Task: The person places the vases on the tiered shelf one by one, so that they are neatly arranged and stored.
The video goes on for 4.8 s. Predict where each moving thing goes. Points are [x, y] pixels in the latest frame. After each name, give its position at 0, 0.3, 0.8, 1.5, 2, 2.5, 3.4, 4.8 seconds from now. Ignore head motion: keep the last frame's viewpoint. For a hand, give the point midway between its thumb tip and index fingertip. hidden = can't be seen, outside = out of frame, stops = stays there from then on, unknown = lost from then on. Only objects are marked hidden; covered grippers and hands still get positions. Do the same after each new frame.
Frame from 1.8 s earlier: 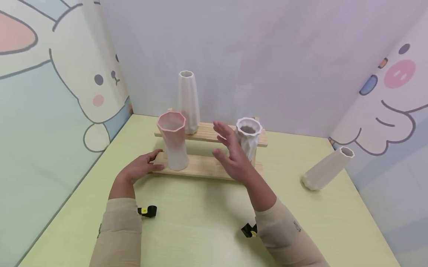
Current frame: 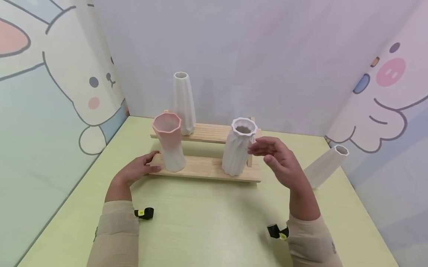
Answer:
right hand: [262, 149] [276, 144] [290, 140] [309, 138] [327, 137] [342, 138] [375, 139] [333, 150]

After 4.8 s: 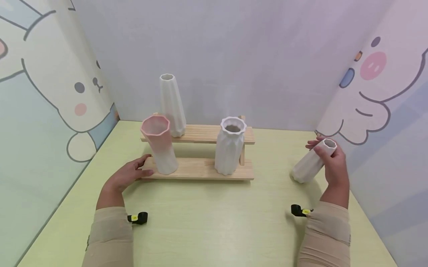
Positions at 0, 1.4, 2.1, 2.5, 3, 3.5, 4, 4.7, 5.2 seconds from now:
tall slim white ribbed vase: [313, 162] [314, 158] [308, 154] [307, 153] [298, 151] [292, 152] [283, 152] [280, 152] [276, 152]
right hand: [321, 144] [321, 140] [315, 136] [313, 135] [305, 135] [298, 135] [287, 136] [284, 136] [280, 136]

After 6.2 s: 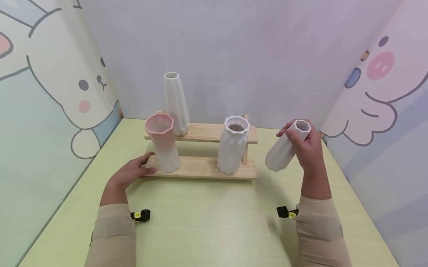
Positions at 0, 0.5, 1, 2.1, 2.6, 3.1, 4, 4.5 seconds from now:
tall slim white ribbed vase: [286, 147] [286, 145] [286, 141] [284, 134] [284, 127] [282, 125] [275, 116] [269, 112]
right hand: [290, 129] [290, 127] [290, 122] [288, 113] [288, 105] [286, 103] [278, 91] [269, 87]

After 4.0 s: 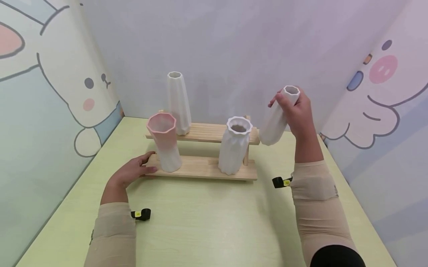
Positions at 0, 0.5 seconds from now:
right hand: [280, 92] [272, 88]

